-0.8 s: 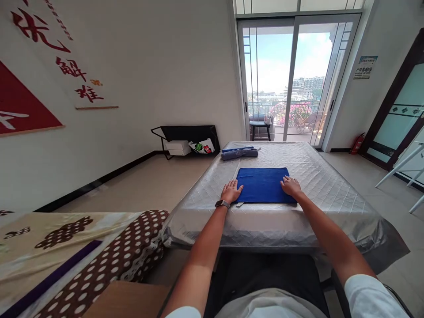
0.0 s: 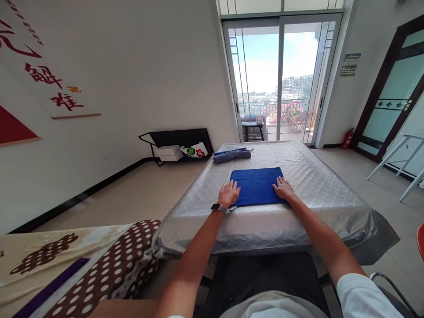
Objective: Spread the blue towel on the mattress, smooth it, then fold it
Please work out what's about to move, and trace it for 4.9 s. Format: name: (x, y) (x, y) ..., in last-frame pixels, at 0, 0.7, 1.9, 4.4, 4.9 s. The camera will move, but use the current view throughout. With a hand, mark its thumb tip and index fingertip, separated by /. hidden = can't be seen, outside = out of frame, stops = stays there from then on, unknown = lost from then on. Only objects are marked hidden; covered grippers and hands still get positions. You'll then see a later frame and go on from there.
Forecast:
left hand: (241, 188)/(237, 182) (263, 186)/(262, 181) (263, 190)/(263, 183) (260, 190)/(260, 184) (253, 183)/(253, 178)

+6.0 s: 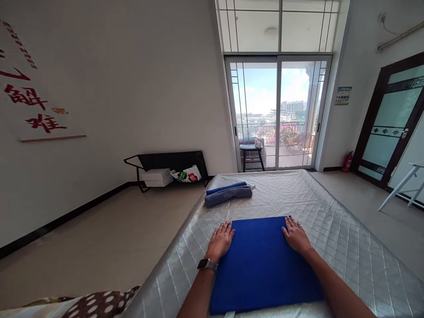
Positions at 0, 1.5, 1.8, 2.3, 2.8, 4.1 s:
left hand: (231, 232)/(232, 223) (250, 235)/(245, 225) (238, 233)/(230, 224) (248, 234)/(242, 224) (281, 234)/(279, 224) (260, 234)/(257, 224)

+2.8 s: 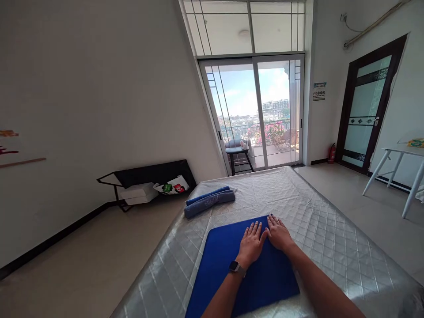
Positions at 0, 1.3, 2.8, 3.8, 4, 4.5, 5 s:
left hand: (264, 234)/(262, 224) (242, 237)/(240, 228) (264, 255)/(263, 236) (257, 247)/(257, 233) (268, 258)/(265, 237) (225, 234)/(220, 226) (255, 245)/(257, 233)

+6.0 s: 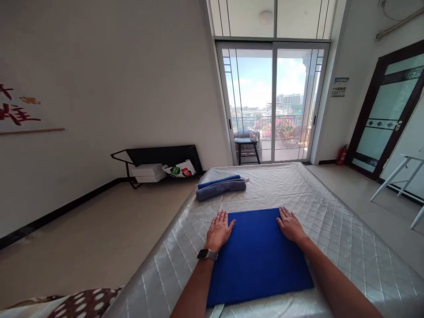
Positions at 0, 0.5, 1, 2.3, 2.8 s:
left hand: (234, 219)/(227, 212) (276, 235)/(271, 222) (270, 221)/(265, 212) (243, 223)/(237, 214) (283, 251)/(278, 230)
right hand: (278, 217)/(279, 208) (275, 220)/(276, 210) (276, 221)/(277, 210) (276, 219)/(279, 209) (277, 229)/(276, 217)

